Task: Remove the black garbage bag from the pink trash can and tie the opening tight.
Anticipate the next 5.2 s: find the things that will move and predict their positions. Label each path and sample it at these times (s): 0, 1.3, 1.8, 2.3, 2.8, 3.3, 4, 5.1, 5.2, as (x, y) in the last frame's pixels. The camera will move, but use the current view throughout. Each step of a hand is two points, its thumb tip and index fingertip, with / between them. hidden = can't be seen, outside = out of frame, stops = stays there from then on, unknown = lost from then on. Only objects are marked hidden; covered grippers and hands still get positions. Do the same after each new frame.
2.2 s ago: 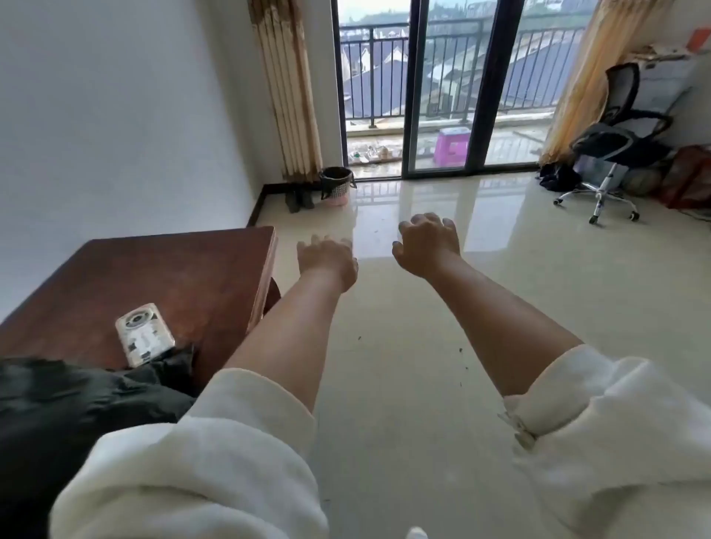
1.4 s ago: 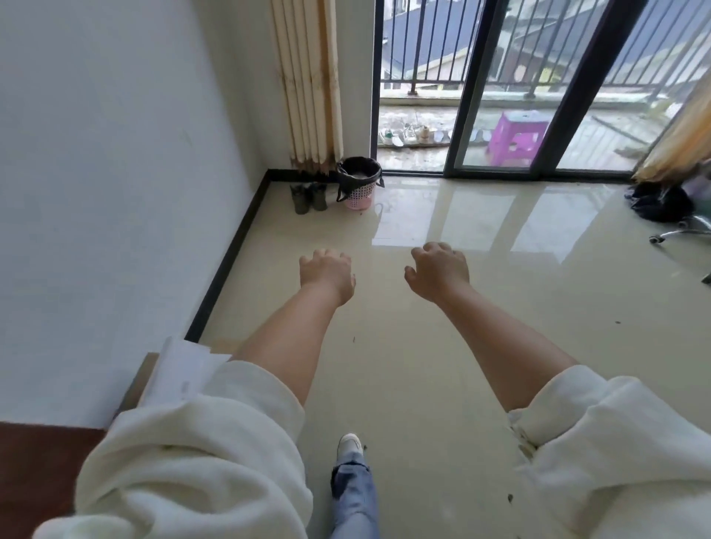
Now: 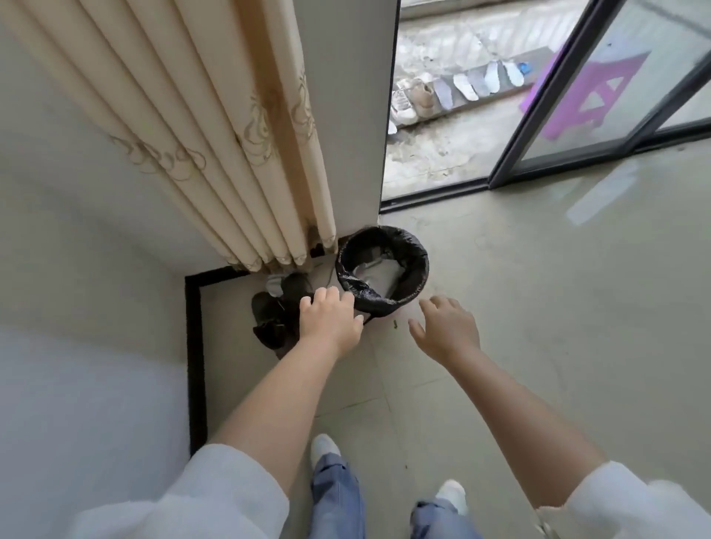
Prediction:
black garbage bag with white paper waste: (382, 270) (379, 275) (378, 276) (378, 275) (374, 275) (378, 270) (381, 270) (387, 254) (401, 248)
left hand: (359, 311)/(344, 297) (369, 283)/(369, 285) (382, 294)/(372, 289) (378, 300)/(380, 301) (374, 302)/(363, 290) (324, 270)/(327, 263) (337, 260)/(329, 256) (389, 196)/(393, 175) (415, 186)/(426, 163)
right hand: (413, 316)/(423, 307) (390, 282)/(392, 282) (402, 280)/(403, 281) (398, 304)/(401, 293) (412, 274)/(411, 271) (428, 270)/(425, 269) (425, 231)/(438, 225) (449, 164)/(447, 162) (492, 150)/(479, 151)

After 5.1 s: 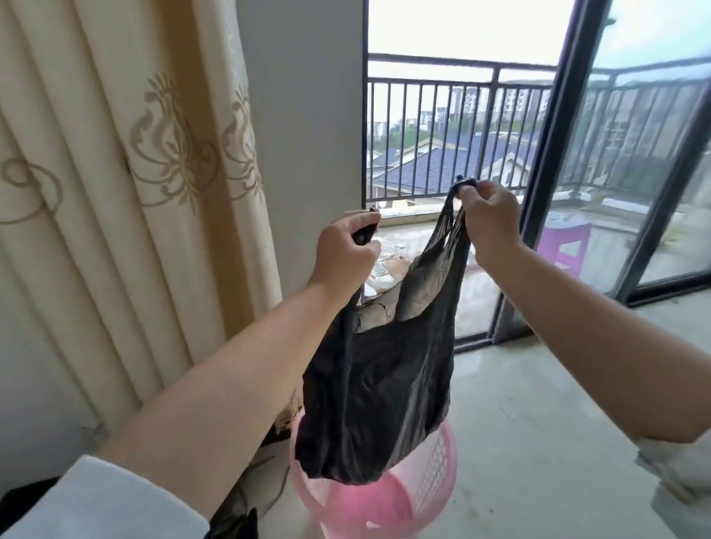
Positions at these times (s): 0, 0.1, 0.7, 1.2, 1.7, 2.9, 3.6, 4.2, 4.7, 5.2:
black garbage bag with white paper waste: (378, 383) (403, 361) (644, 520) outside outside outside outside outside outside outside
left hand: (371, 242)/(375, 212) (415, 209)/(425, 174) (589, 333)/(596, 306) (606, 514)/(575, 440) (509, 496)/(507, 499) (549, 511)/(563, 519) (544, 529)/outside outside outside outside
right hand: (461, 190)/(455, 201) (528, 136)/(509, 140) outside (680, 486)/(693, 499) outside outside outside outside outside outside

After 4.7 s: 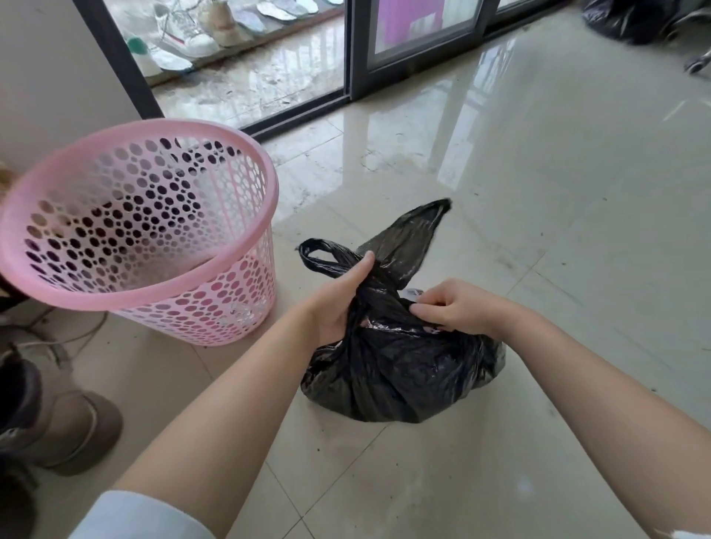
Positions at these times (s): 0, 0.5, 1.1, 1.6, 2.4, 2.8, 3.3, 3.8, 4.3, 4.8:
black garbage bag with white paper waste: (400, 365) (404, 362) (409, 346) (413, 354) (422, 337) (418, 368) (416, 360) (374, 361) (364, 389) (371, 391)
left hand: (376, 253)/(409, 288) (405, 320)/(404, 314) (374, 274)/(383, 272) (385, 279)/(395, 278) (314, 216)/(318, 255) (332, 305)/(314, 333) (349, 311)/(353, 296) (447, 273)/(447, 300) (424, 355)/(373, 321) (397, 312)/(381, 329)
right hand: (406, 306)/(422, 330) (436, 310)/(417, 299) (443, 319)/(425, 305) (432, 264)/(421, 282) (454, 216)/(479, 244) (470, 334)/(507, 339) (471, 320)/(483, 332) (455, 325)/(466, 335) (487, 277)/(475, 308) (460, 315)/(452, 262)

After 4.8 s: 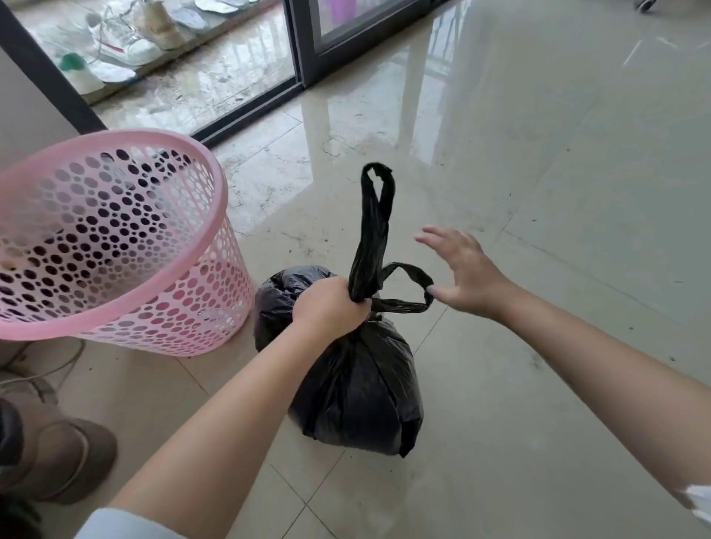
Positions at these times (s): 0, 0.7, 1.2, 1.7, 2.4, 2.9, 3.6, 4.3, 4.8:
black garbage bag with white paper waste: (350, 372) (363, 361) (359, 323) (399, 362) (404, 372) (405, 371) (406, 378) (403, 382) (387, 388)
left hand: (365, 292)/(352, 312) (346, 281)/(347, 308) (349, 304)/(345, 297) (375, 324)/(371, 320) (362, 301)/(377, 289) (371, 294)/(374, 286) (366, 312)/(372, 309) (345, 291)/(360, 304) (311, 309)/(301, 336)
right hand: (428, 285)/(413, 235) (422, 249)/(416, 240) (435, 327)/(419, 330) (392, 315)/(374, 304) (389, 312)/(392, 304) (389, 312)/(387, 306) (393, 324)/(384, 333) (383, 315)/(372, 317) (404, 354)/(409, 360)

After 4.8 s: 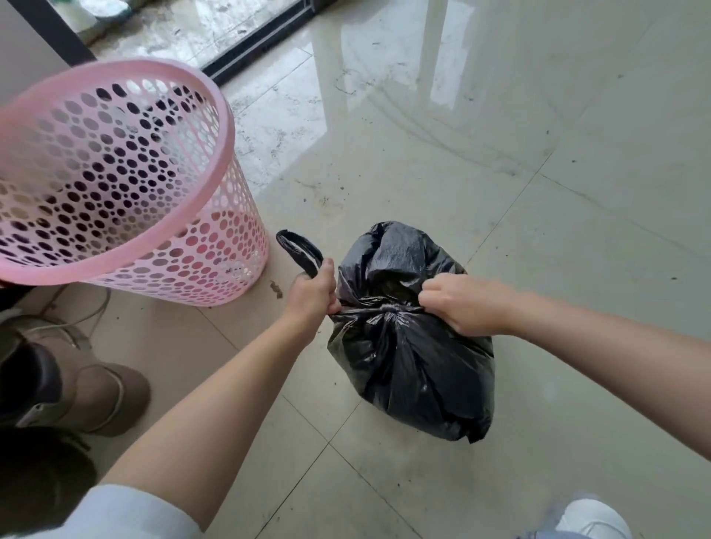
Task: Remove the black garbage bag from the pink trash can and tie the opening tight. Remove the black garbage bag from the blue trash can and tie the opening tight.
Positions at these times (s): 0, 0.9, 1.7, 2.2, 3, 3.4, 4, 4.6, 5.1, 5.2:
black garbage bag with white paper waste: (409, 336) (499, 287) hidden hidden hidden outside outside outside stops
right hand: (427, 302)/(432, 309) outside unknown

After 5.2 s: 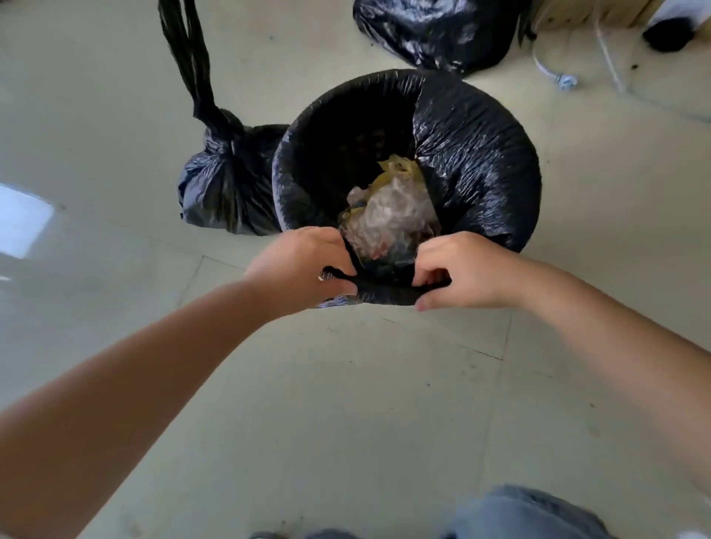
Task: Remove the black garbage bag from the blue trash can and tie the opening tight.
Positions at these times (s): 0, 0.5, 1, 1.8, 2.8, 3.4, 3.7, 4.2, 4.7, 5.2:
black garbage bag with yellow scraps: (407, 187) (403, 187) (404, 180) (402, 182) (403, 188) (395, 187) (379, 182) outside (13, 93) (103, 290)
left hand: (360, 284)/(353, 274) (350, 228)/(343, 233) (383, 247)/(360, 274) (266, 193)/(268, 172) (281, 162)/(226, 98) (216, 200)/(226, 209) outside/(205, 21) unknown
right hand: (407, 302)/(411, 284) (403, 244)/(414, 256) (405, 269)/(421, 249) (539, 196)/(523, 182) (552, 121)/(539, 107) (540, 71)/(560, 79) outside unknown

